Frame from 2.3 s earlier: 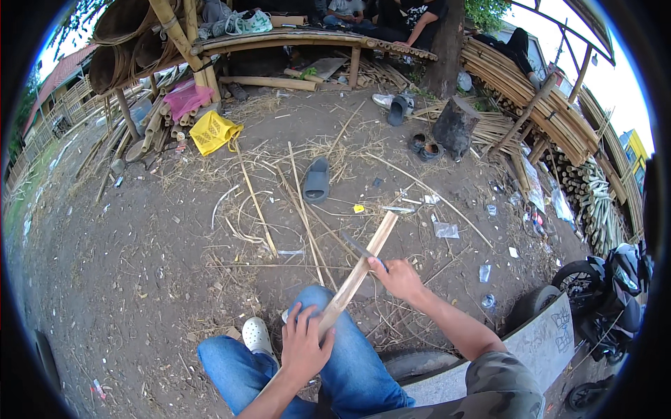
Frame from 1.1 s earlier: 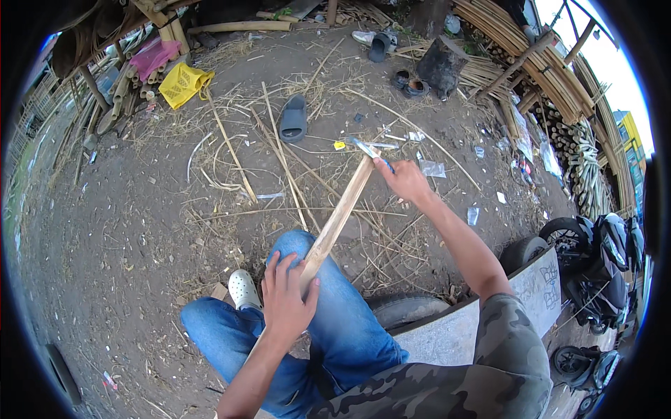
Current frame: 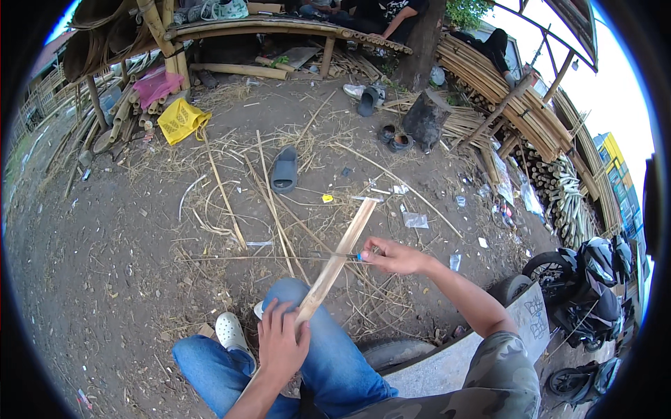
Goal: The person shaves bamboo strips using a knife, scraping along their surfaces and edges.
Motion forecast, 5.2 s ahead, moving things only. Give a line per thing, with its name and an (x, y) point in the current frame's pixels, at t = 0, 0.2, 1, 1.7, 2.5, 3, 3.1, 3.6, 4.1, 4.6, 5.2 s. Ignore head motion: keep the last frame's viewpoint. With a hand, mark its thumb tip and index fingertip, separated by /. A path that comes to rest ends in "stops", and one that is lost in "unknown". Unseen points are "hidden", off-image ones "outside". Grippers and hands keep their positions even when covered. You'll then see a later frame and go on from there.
knife with blue handle: (350, 258) (375, 211) (368, 200) (361, 212) (349, 244) (379, 194) (377, 198) (364, 209) (363, 215) (335, 284) (371, 202)
right hand: (362, 252)/(372, 257) (386, 215)/(389, 218) (372, 204)/(381, 218) (365, 216)/(373, 228) (357, 248)/(365, 263) (383, 197)/(387, 213) (382, 199)/(388, 215) (369, 212)/(377, 225) (366, 220)/(374, 236) (344, 283)/(355, 296) (374, 205)/(381, 215)

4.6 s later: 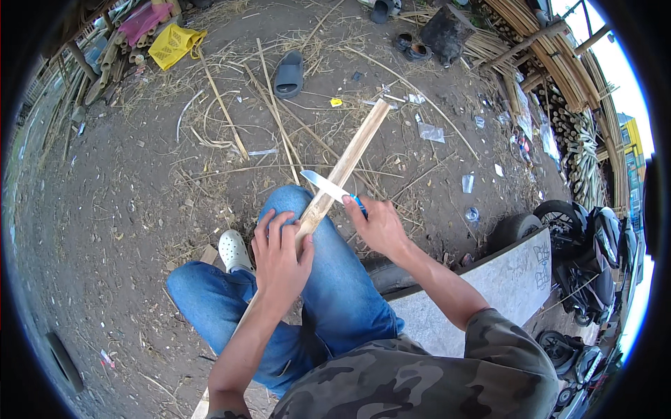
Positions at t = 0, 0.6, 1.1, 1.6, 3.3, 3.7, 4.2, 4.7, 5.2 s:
knife with blue handle: (340, 195) (383, 104) (371, 117) (372, 124) (372, 112) (377, 118) (413, 86) (369, 137) (370, 142)
right hand: (350, 194)/(362, 210) (387, 107)/(394, 121) (376, 120)/(385, 138) (375, 128)/(381, 144) (376, 118)/(386, 134) (378, 121)/(387, 141) (409, 95)/(410, 114) (384, 130)/(394, 150) (375, 147)/(383, 162)

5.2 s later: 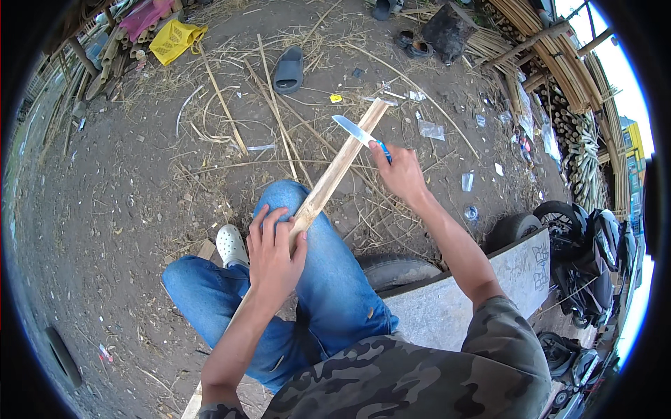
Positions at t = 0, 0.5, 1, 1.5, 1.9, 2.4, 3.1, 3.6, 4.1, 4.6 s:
long pale bamboo strip: (303, 219) (304, 220) (299, 228) (296, 230) (287, 216) (172, 311) (140, 273) (124, 197) (120, 157) (135, 183)
knife with blue handle: (367, 138) (341, 170) (327, 220) (323, 220) (319, 209) (253, 167) (210, 83) (200, 144) (188, 153) (190, 144)
left hand: (299, 235)/(291, 228) (302, 234)/(293, 226) (302, 237)/(293, 223) (306, 239)/(295, 217) (290, 233)/(276, 213) (244, 259)/(234, 240) (201, 205)/(182, 197) (168, 190)/(156, 175) (142, 168)/(151, 159) (137, 185)/(144, 178)
right hand: (372, 144)/(380, 159) (348, 178)/(358, 193) (337, 232)/(343, 229) (323, 236)/(330, 237) (318, 229)/(327, 227) (260, 185)/(275, 180) (208, 104)/(229, 106) (200, 159)/(219, 161) (181, 166)/(192, 178) (181, 152)/(193, 150)

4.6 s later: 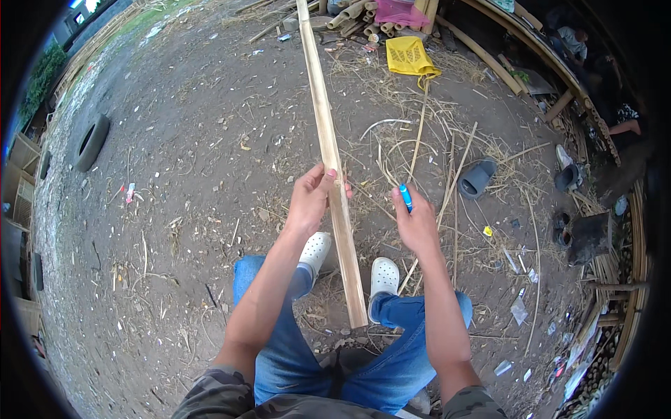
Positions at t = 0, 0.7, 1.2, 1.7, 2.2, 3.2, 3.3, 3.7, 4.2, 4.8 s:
long pale bamboo strip: (331, 162) (378, 174) (457, 216) (428, 302) (434, 298) (452, 298) (451, 299) (447, 294) (421, 318) (424, 319)
knife with blue handle: (404, 190) (433, 183) (478, 235) (432, 320) (430, 316) (429, 310) (432, 308) (434, 299) (406, 319) (423, 330)
left hand: (333, 168)/(340, 165) (365, 195)/(372, 188) (363, 285)/(359, 265) (325, 324)/(329, 301) (361, 319)/(360, 296) (379, 308)/(380, 288) (382, 307)/(383, 287) (392, 307)/(380, 289) (368, 327)/(360, 310) (371, 332)/(367, 311)
right hand: (395, 190)/(398, 194) (425, 180)/(427, 195) (481, 252)/(465, 261) (427, 331)/(425, 333) (427, 326)/(426, 327) (427, 316)/(422, 320) (429, 315)/(423, 320) (432, 310)/(426, 317) (404, 327)/(405, 338) (417, 336)/(419, 347)

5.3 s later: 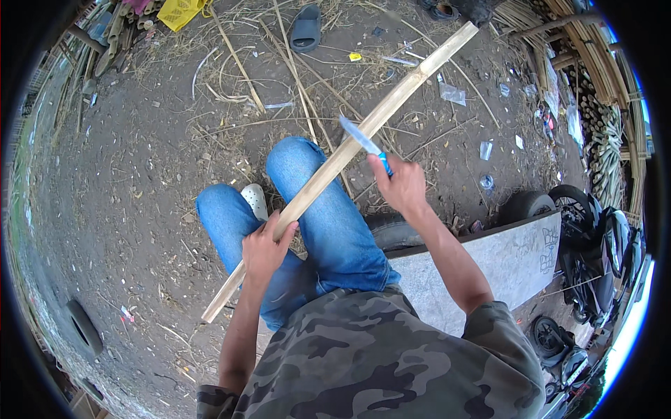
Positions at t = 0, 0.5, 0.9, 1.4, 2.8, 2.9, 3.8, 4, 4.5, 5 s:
long pale bamboo strip: (331, 168) (343, 155) (339, 159) (333, 165) (337, 162) (336, 163) (335, 169) (334, 168) (335, 170) (327, 173)
knife with blue handle: (372, 149) (428, 90) (418, 78) (394, 101) (410, 85) (416, 80) (341, 175) (409, 92) (408, 85) (321, 182)
left hand: (294, 225)/(277, 212) (293, 225)/(276, 212) (295, 221)/(276, 226) (299, 217)/(279, 227) stops
right hand: (370, 162)/(385, 176) (433, 97)/(431, 114) (421, 79)/(428, 96) (400, 103)/(405, 125) (413, 89)/(413, 111) (420, 80)/(422, 101) (350, 173)/(361, 189) (413, 95)/(418, 117) (412, 85)/(420, 108) (334, 178)/(348, 192)

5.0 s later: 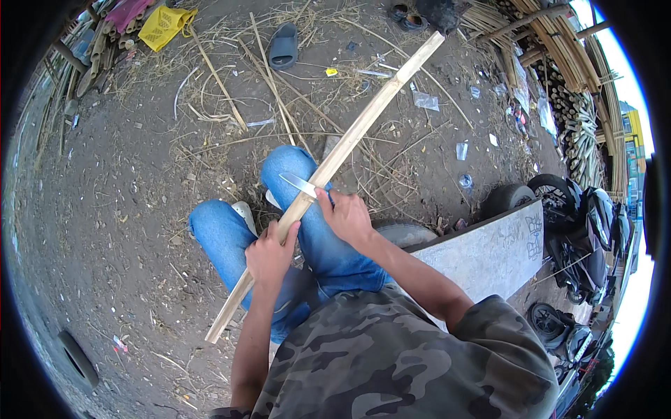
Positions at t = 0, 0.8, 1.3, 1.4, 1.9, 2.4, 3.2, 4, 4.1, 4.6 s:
long pale bamboo strip: (318, 181) (331, 173) (325, 176) (325, 176) (322, 180) (324, 176) (325, 173) (323, 174) (324, 167) (335, 152)
knife with blue handle: (312, 191) (401, 91) (393, 96) (390, 98) (360, 133) (358, 162) (363, 115) (369, 102) (365, 94) (369, 87)
left hand: (296, 224)/(277, 236) (297, 228)/(277, 230) (294, 228)/(274, 229) (295, 228)/(275, 230) (298, 223)/(279, 235) (297, 222)/(277, 233) (308, 225)/(291, 238) (296, 251)/(279, 231) (310, 229)/(287, 208) (321, 212)/(312, 186)
right hand: (325, 185)/(338, 199) (408, 93)/(408, 107) (398, 98)/(398, 114) (391, 104)/(392, 119) (366, 139)/(369, 154) (364, 168)/(365, 184) (370, 118)/(374, 134) (373, 104)/(378, 121) (371, 93)/(376, 110) (375, 87)/(377, 105)

